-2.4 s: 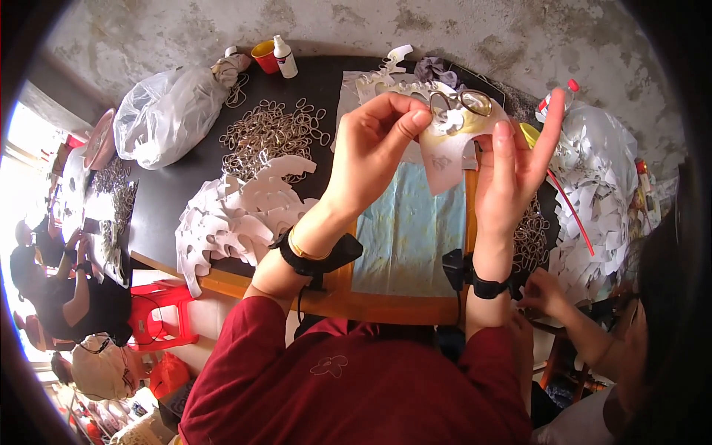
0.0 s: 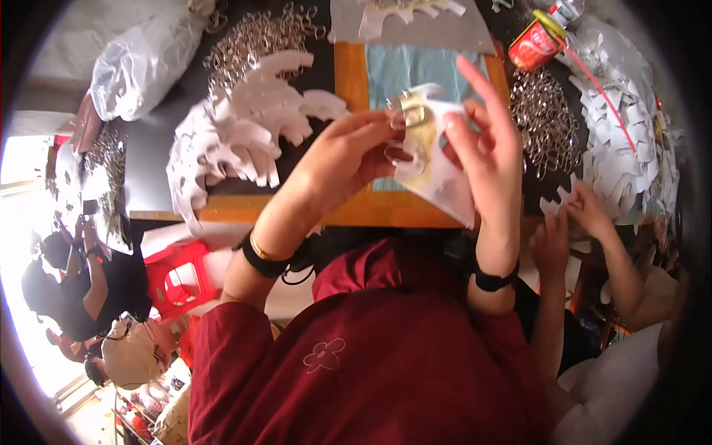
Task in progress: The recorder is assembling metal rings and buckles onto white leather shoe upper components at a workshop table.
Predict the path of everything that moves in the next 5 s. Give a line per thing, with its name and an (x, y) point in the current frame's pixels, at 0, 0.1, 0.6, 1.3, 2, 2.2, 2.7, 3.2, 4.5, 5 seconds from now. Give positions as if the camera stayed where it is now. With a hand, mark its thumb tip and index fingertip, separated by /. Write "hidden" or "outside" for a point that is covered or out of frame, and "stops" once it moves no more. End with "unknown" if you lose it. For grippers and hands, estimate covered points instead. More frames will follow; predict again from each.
white leather shoe piece with metal rings: (428, 150) (418, 207) (421, 236) (425, 237) (426, 234) stops
left hand: (394, 114)/(414, 118) (382, 186)/(405, 191) (402, 245)/(404, 252) (408, 249)/(404, 253) (405, 242)/(398, 246) (408, 241)/(401, 245) (410, 240)/(404, 246) (411, 243)/(407, 247) (418, 250)/(433, 236) (413, 245)/(424, 240)
right hand: (457, 118)/(467, 65) (441, 192)/(446, 151) (437, 248)/(462, 209) (434, 247)/(461, 200) (439, 240)/(465, 192) (440, 241)/(466, 194) (441, 243)/(472, 192) (441, 241)/(464, 193) (438, 246)/(462, 196) (434, 241)/(456, 187)

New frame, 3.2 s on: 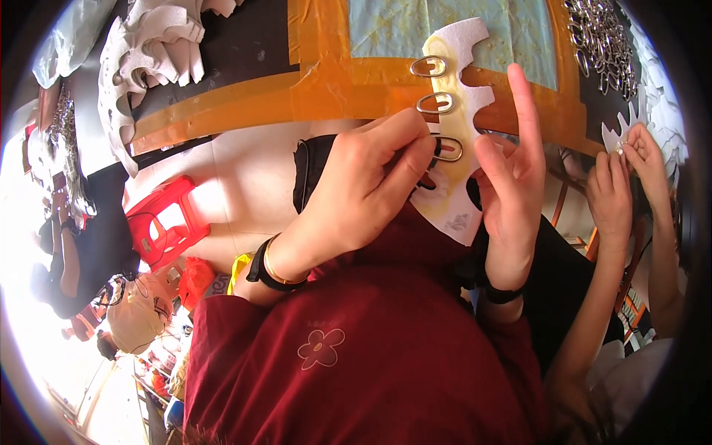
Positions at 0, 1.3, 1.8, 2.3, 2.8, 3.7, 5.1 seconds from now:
white leather shoe piece with metal rings: (454, 131) (452, 135) (446, 129) (453, 112) (458, 89) (449, 89) (444, 110)
left hand: (426, 147)/(417, 154) (438, 160)/(460, 139) (429, 150)/(447, 145) (427, 139)/(440, 136) (433, 128)/(450, 113) (427, 127)/(432, 119) (418, 114)/(430, 119)
right hand: (477, 146)/(506, 76) (471, 155)/(505, 80) (469, 145)/(498, 60) (477, 115)/(507, 45) (465, 131)/(478, 122) (455, 141)/(469, 119) (458, 136)/(479, 132)

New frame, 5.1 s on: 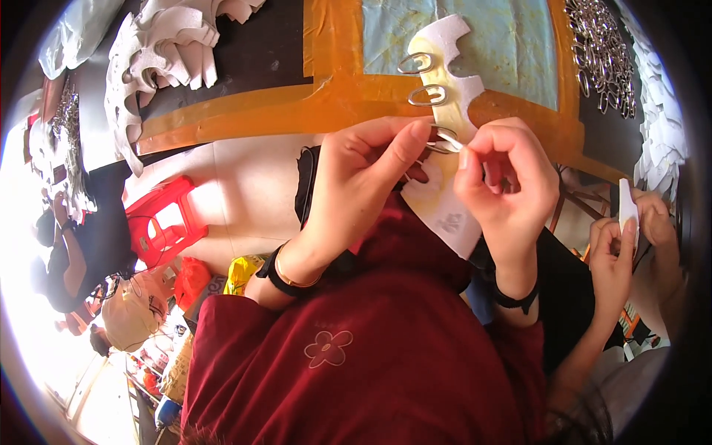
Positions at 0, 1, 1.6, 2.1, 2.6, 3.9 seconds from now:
white leather shoe piece with metal rings: (448, 128) (428, 108) (431, 103) (430, 103) (449, 118) (465, 125)
left hand: (424, 131)/(435, 136) (402, 137)/(407, 141) (397, 134)/(403, 130) (403, 137)/(403, 131) (430, 149)/(431, 138) (448, 156)/(444, 153)
right hand: (460, 153)/(481, 151) (439, 155)/(450, 150) (433, 158)/(451, 154) (436, 147)/(453, 141) (462, 146)/(476, 143) (485, 144)/(490, 129)

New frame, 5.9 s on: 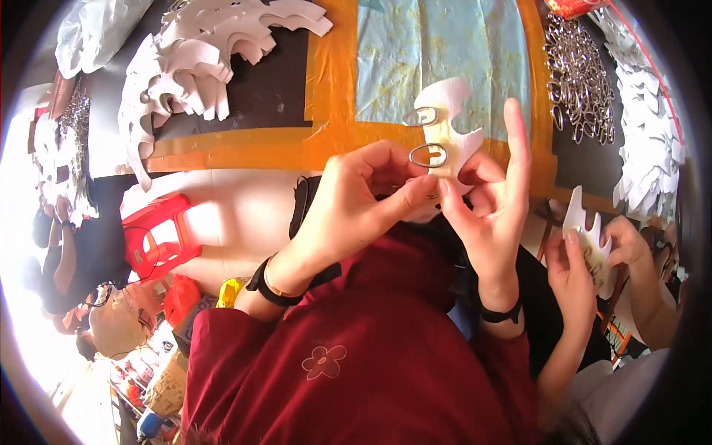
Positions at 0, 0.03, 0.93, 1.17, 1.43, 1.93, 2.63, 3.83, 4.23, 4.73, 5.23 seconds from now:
white leather shoe piece with metal rings: (447, 154) (447, 152) (430, 119) (430, 121) (428, 120) (425, 129) (438, 160) (412, 112) (414, 106) (409, 102) (409, 108)
left hand: (428, 182)/(422, 175) (430, 184)/(422, 176) (429, 170)/(420, 168) (428, 173)/(416, 163) (432, 167)/(419, 158) (423, 175)/(407, 174) (431, 183)/(432, 148) (431, 150)/(418, 156) (442, 145)/(430, 139) (429, 128)/(411, 132) (431, 135)/(415, 124)
right hand: (442, 186)/(502, 106) (443, 186)/(501, 105) (436, 168)/(461, 167) (448, 175)/(463, 176) (458, 168)/(467, 171) (452, 175)/(464, 179) (449, 188)/(474, 164) (450, 162)/(460, 160) (461, 155)/(467, 155) (447, 161)/(451, 155) (448, 153)/(449, 152)

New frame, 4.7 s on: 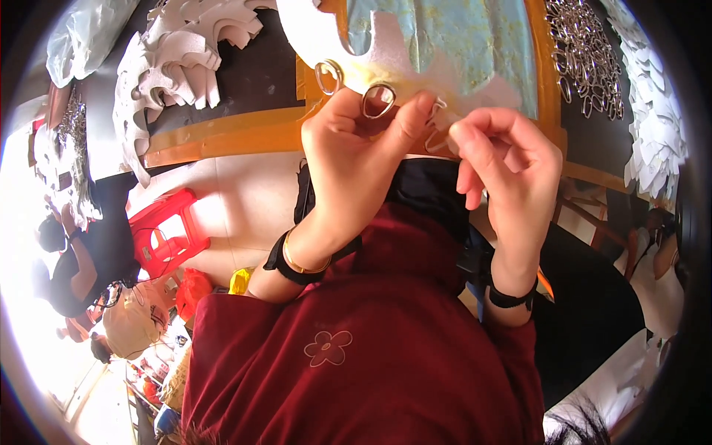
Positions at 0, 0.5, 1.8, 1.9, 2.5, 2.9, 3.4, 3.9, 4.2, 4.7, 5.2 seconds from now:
white leather shoe piece with metal rings: (403, 76) (403, 82) (382, 68) (382, 68) (376, 80) (374, 101) (380, 63) (378, 95) (376, 107) (453, 125) (395, 93)
left hand: (426, 102)/(407, 108) (429, 109)/(411, 99) (409, 90)/(404, 95) (409, 91)/(405, 96) (400, 105)/(387, 90) (423, 119)/(404, 106) (425, 100)/(408, 97) (423, 115)/(400, 96) (427, 131)/(411, 107) (409, 109)/(433, 139) (415, 110)/(424, 117)
right hand: (447, 136)/(452, 130) (448, 128)/(450, 128) (443, 123)/(444, 123) (443, 125)/(444, 124) (436, 133)/(459, 118) (439, 125)/(440, 122) (450, 122)/(451, 130) (443, 131)/(448, 117) (453, 134)/(459, 90) (445, 170)/(433, 148) (450, 133)/(465, 125)

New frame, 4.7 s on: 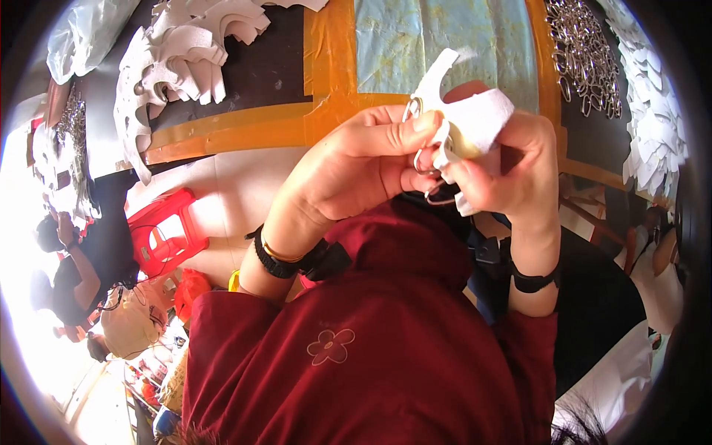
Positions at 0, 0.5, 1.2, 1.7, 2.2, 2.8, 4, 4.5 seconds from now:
white leather shoe piece with metal rings: (462, 120) (403, 89) (417, 129) (458, 107) (440, 96) (427, 94) (440, 99) (453, 149)
left hand: (419, 104)/(442, 133) (424, 106)/(431, 113) (427, 124)/(426, 135) (403, 93)/(447, 112) (448, 136)/(446, 118) (441, 121)/(436, 102) (442, 121)/(438, 117) (439, 144)/(435, 107)
right hand: (453, 165)/(442, 142) (456, 130)/(470, 122) (461, 143)/(471, 134) (467, 146)/(475, 158) (470, 139)/(488, 128) (454, 131)/(471, 125) (450, 140)/(465, 148) (494, 143)/(462, 121)

